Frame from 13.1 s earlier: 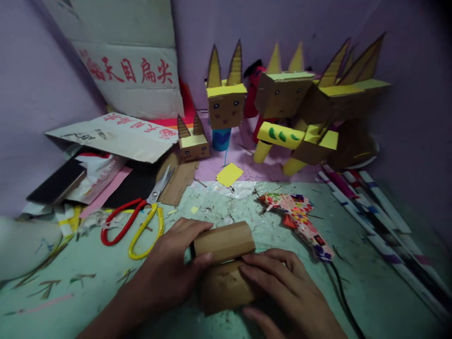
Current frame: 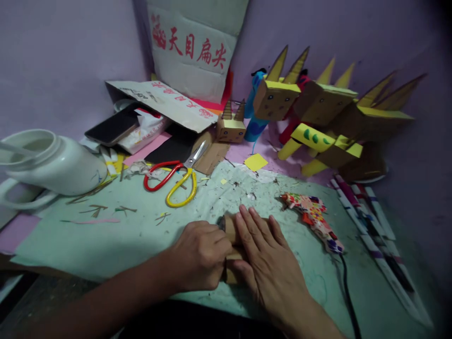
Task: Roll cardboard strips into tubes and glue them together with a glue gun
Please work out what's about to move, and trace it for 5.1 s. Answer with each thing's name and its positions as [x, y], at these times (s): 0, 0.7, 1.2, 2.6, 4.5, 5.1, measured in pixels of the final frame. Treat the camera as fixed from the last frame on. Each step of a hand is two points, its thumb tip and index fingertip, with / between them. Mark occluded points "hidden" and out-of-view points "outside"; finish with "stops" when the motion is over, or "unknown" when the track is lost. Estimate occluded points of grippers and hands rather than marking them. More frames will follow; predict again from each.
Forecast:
brown cardboard double tube: [233, 249] [229, 250] [228, 248] [263, 252] [284, 226] [274, 228]
left hand: [224, 250]/[222, 264] [184, 207]/[196, 205] [186, 205]/[196, 203] [261, 276]/[260, 221] [255, 244]/[235, 180] [260, 238]/[267, 213]
right hand: [228, 256]/[231, 216] [239, 251]/[229, 217] [238, 249]/[228, 214] [369, 246]/[320, 208] [280, 250]/[282, 215] [270, 236]/[270, 219]

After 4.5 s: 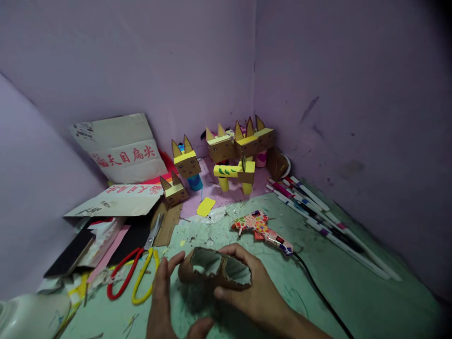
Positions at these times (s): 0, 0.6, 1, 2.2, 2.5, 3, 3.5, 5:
brown cardboard double tube: [215, 270] [214, 275] [209, 265] [252, 209] [251, 212] [251, 213] [239, 216] [217, 246]
left hand: [201, 304]/[166, 253] [207, 294]/[203, 265] unknown
right hand: [214, 299]/[212, 261] [207, 288]/[210, 268] [218, 291]/[212, 273] [260, 218]/[259, 213] [256, 222]/[256, 214] [252, 221]/[253, 210] [245, 228]/[246, 214] [229, 242]/[222, 231]

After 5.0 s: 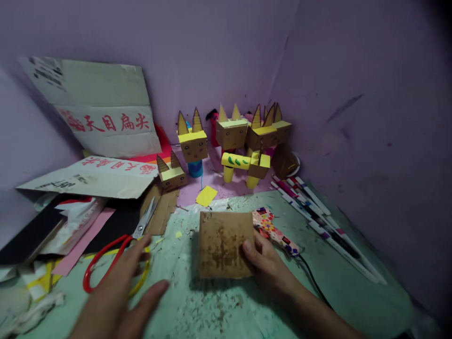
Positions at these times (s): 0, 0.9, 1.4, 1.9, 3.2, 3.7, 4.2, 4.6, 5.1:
brown cardboard double tube: [226, 245] [214, 277] [187, 264] [196, 263] [209, 226] [202, 221] [203, 225] [203, 228] [203, 236]
floral patterned glue gun: [272, 229] [272, 229] [261, 225] [264, 204] stops
right hand: [244, 243]/[230, 227] [225, 296]/[225, 252] [267, 237]/[269, 223] [264, 211]/[272, 207] [217, 196]/[212, 188] [206, 197]/[208, 199] [204, 199]/[206, 202] [205, 200]/[205, 202] [202, 204]/[201, 200]

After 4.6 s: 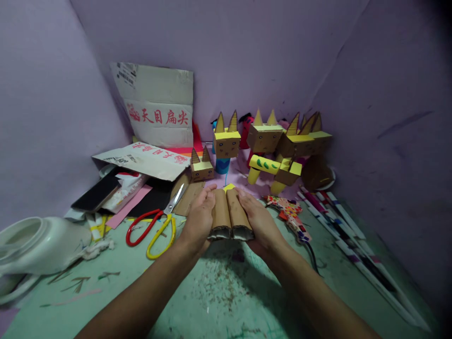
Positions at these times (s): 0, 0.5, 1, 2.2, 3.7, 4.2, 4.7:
brown cardboard double tube: [229, 215] [227, 221] [226, 232] [228, 262] [230, 255] stops
left hand: [215, 191]/[218, 186] [219, 193]/[220, 189] [217, 220]/[213, 205] [219, 229]/[219, 211] [231, 282]/[229, 233] [229, 280]/[227, 230] [231, 277]/[233, 227]
right hand: [235, 190]/[234, 193] [231, 193]/[228, 191] [239, 204]/[235, 201] [256, 249]/[250, 243] [242, 252]/[241, 218] [243, 252]/[238, 219] [244, 256]/[236, 221]

